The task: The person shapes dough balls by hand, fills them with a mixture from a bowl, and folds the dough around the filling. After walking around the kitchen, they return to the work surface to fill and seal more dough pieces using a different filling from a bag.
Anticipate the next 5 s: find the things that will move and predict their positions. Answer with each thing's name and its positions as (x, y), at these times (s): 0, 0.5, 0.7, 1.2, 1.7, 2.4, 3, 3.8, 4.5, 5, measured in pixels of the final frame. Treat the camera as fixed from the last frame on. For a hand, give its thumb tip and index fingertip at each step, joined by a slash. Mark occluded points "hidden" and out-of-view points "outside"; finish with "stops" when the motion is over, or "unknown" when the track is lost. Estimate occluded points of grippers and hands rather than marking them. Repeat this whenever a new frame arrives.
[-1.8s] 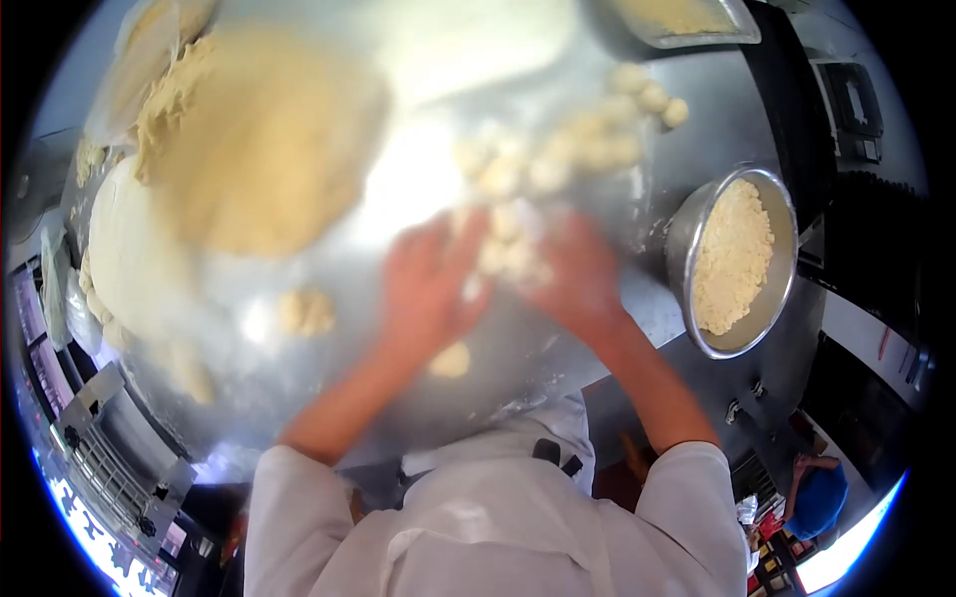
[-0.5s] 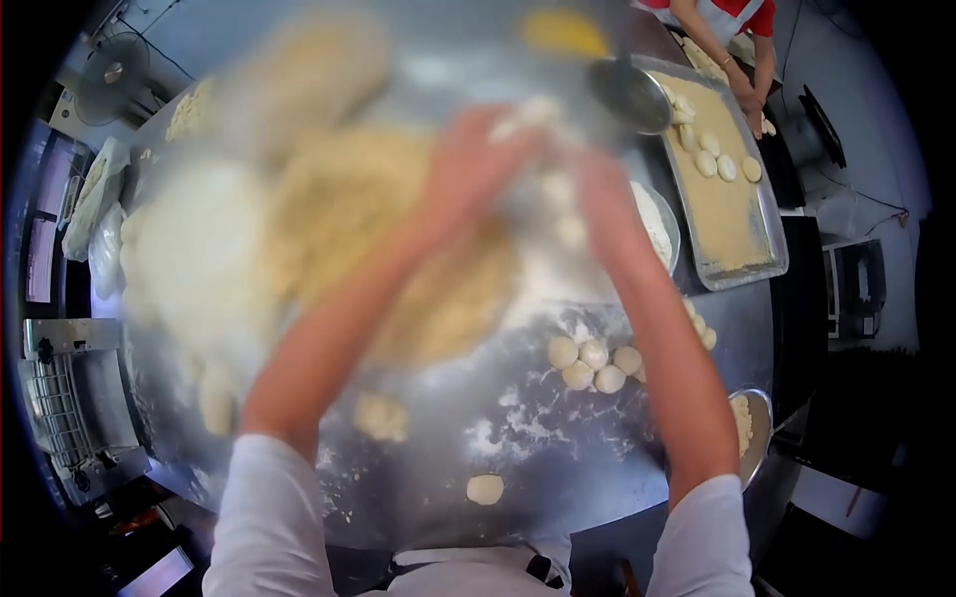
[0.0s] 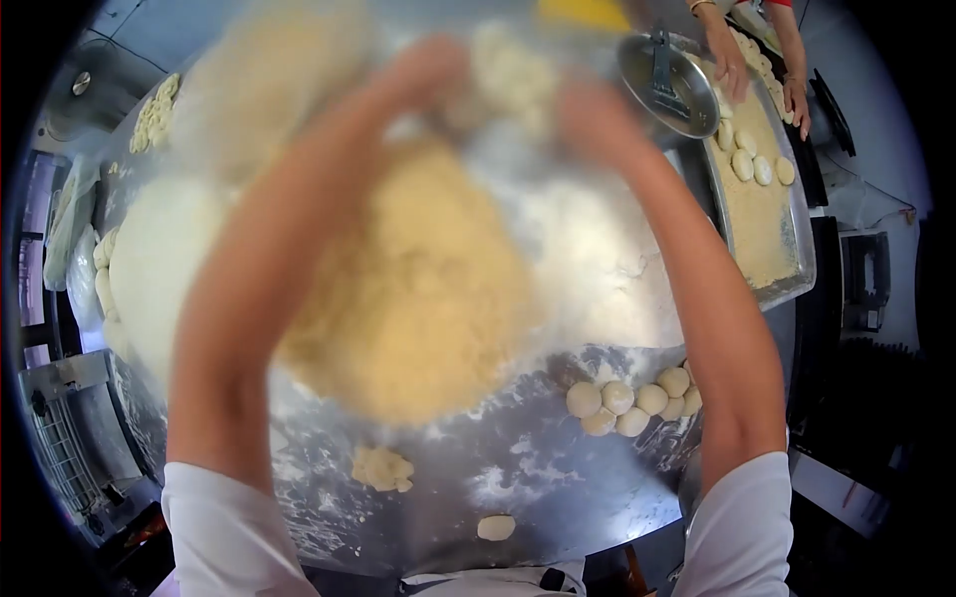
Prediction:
bunch of white dough balls: (512, 78) (496, 92) (496, 92) (496, 92) (496, 92) (496, 92) (496, 92) (496, 92) hidden hidden
bunch of white dough balls: (635, 400) (635, 400) (635, 400) (665, 396) (662, 407) (624, 421) (610, 416) (491, 50) hidden hidden
left hand: (479, 57)/(464, 56) (595, 461)/(638, 397) (598, 446)/(643, 382) (616, 439)/(640, 389) (621, 439)/(643, 384) (607, 453)/(602, 384) (582, 479)/(593, 366) (470, 62)/(468, 33) (419, 541)/(453, 512) (426, 560)/(420, 557)
right hand: (543, 104)/(550, 67) (748, 392)/(759, 341) (731, 383)/(738, 338) (697, 413)/(714, 362) (664, 434)/(680, 373) (614, 452)/(640, 392) (599, 499)/(652, 365) (523, 61)/(529, 26) (577, 392)/(569, 372) (475, 528)/(474, 510)

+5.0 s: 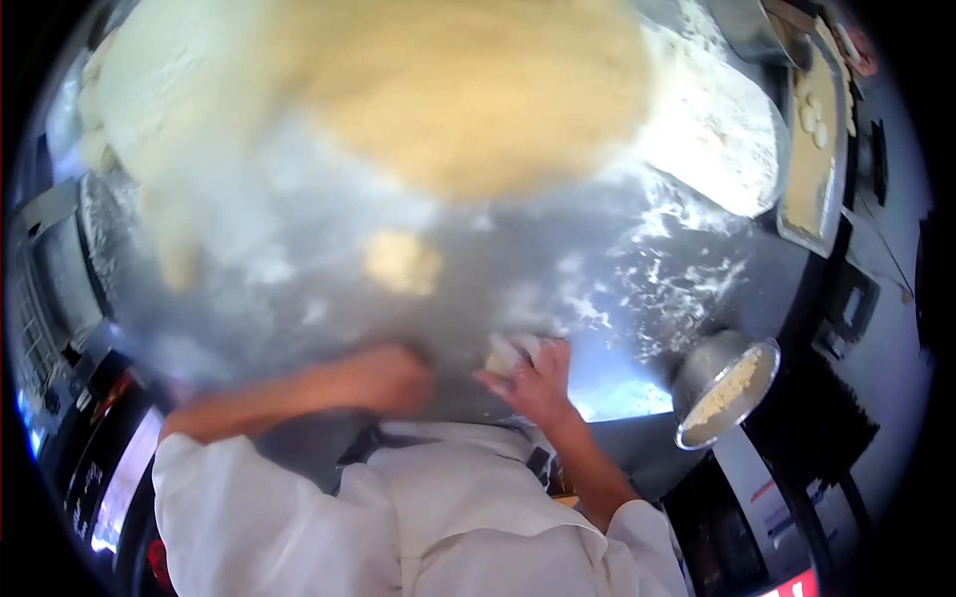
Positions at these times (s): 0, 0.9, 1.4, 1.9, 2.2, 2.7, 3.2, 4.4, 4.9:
small flat dough piece: (502, 361) (519, 257) (517, 263) (534, 257) stops
left hand: (426, 398)/(418, 395) (450, 389)/(428, 396) (463, 374)/(445, 386) (328, 401)/(329, 390) (269, 390)/(263, 373) (279, 372)/(222, 356) (328, 399)/(302, 366) (282, 447)/(290, 434) (265, 288)/(303, 230)
right hand: (493, 361)/(503, 335) (517, 270)/(538, 242) (498, 279)/(516, 253) (410, 369)/(402, 356) (430, 369)/(424, 354) (440, 358)/(431, 343) (445, 368)/(436, 357) (354, 372)/(353, 359) (366, 368)/(362, 367)

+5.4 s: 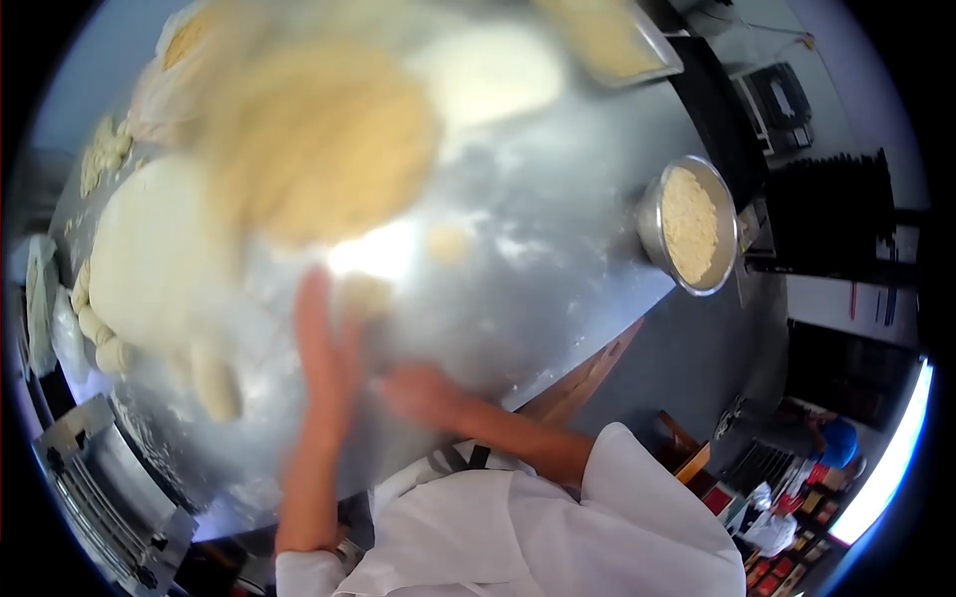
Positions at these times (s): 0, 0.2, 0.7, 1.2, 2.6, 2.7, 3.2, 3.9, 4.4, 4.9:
left hand: (344, 314)/(320, 274) (359, 408)/(341, 379) (380, 453)/(371, 429) (379, 449)/(368, 424) unknown
right hand: (390, 396)/(393, 394) (393, 395)/(397, 394) (393, 391)/(398, 381) (405, 449)/(409, 442) unknown

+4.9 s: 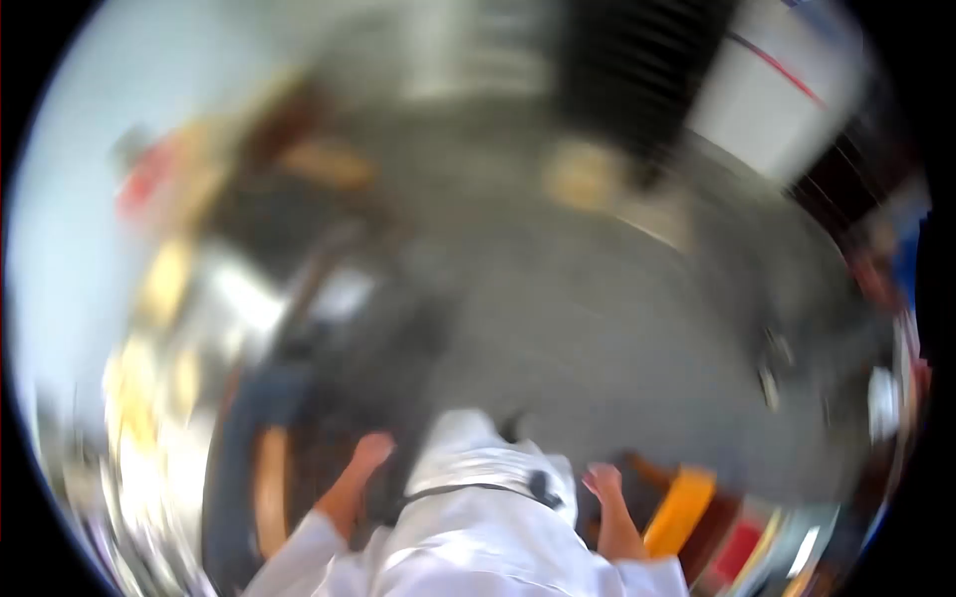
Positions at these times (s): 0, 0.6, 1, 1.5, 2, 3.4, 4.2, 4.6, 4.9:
left hand: (393, 446)/(390, 446) (404, 444)/(408, 442) (566, 518)/(572, 519) (464, 520)/(468, 516) (422, 365)/(421, 366) (369, 140)/(373, 142) (286, 126)/(287, 130) (280, 135)/(283, 135) (272, 122)/(271, 126)
right hand: (593, 464)/(592, 465) (552, 301)/(552, 305) (453, 285)/(454, 284) (459, 346)/(458, 346) (572, 276)/(573, 279) (445, 78)/(445, 77) (328, 80)/(329, 81) (274, 111)/(274, 110) (223, 150)/(225, 150)

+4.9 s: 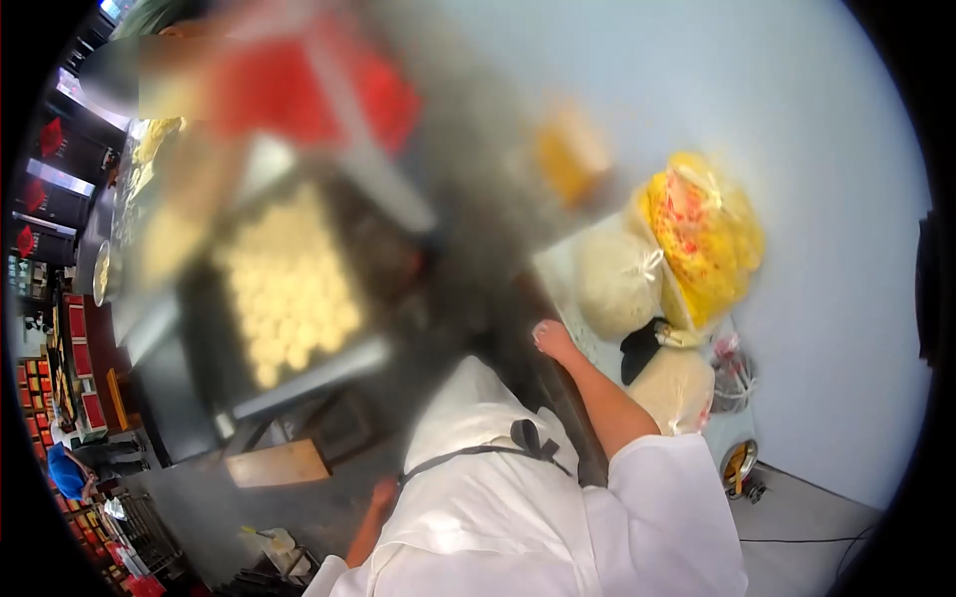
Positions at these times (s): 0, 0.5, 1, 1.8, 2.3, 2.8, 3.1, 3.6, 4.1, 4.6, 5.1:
left hand: (399, 486)/(399, 479) (416, 418)/(414, 411) (463, 271)/(457, 266) (441, 100)/(446, 105) (359, 14)/(360, 17) outside outside outside outside/(264, 0) stops
right hand: (535, 334)/(535, 337) (509, 204)/(508, 207) (517, 128)/(519, 125) (478, 14)/(481, 16) (469, 2)/(472, 2) outside outside (309, 3)/(312, 3) (312, 10)/(317, 9) (301, 13)/(306, 12) (302, 9)/(305, 8)

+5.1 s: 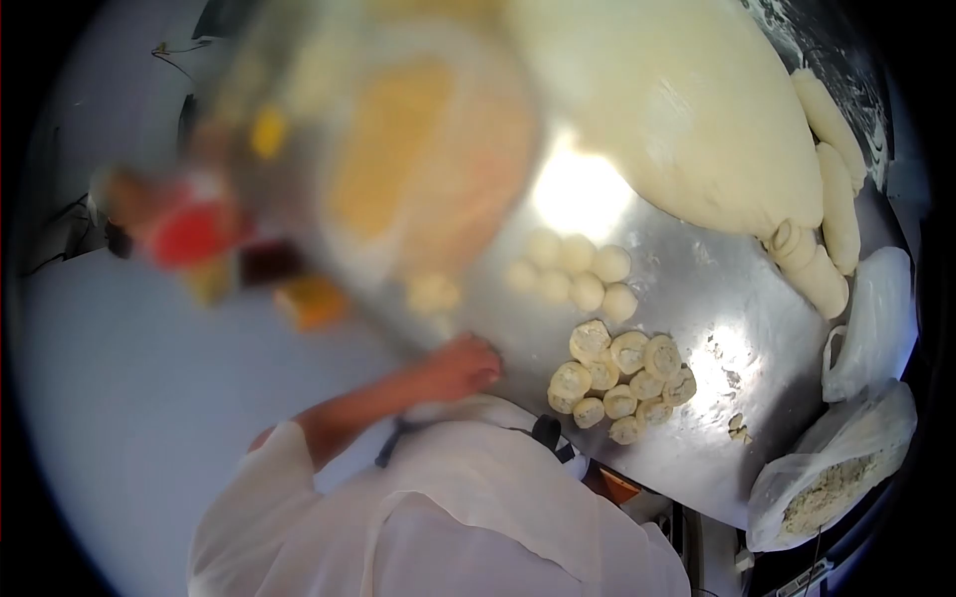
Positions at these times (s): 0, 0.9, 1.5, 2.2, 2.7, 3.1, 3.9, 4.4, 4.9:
round spiral dough piece: (569, 382) (564, 384) (457, 374) (343, 317) (338, 218) (349, 197) (356, 201) (350, 201) (362, 199)
handful of yellow crumbly filling: hidden hidden hidden hidden (380, 141) (349, 184) (346, 193) (344, 198) (355, 195)
left hand: (494, 379)/(492, 375) (570, 391)/(556, 376) (438, 369)/(456, 363) (326, 327)/(342, 295) (324, 218)/(338, 199) (322, 188)/(340, 172) (341, 193)/(348, 173) (343, 203)/(348, 181) (358, 213)/(362, 193)
right hand: (607, 406)/(606, 409) (609, 435)/(611, 431) (532, 474)/(540, 455) (399, 196)/(382, 176) (367, 161)/(368, 149) (342, 188)/(341, 178) (360, 211)/(345, 201) (362, 215)/(354, 207) (354, 233)/(352, 177)

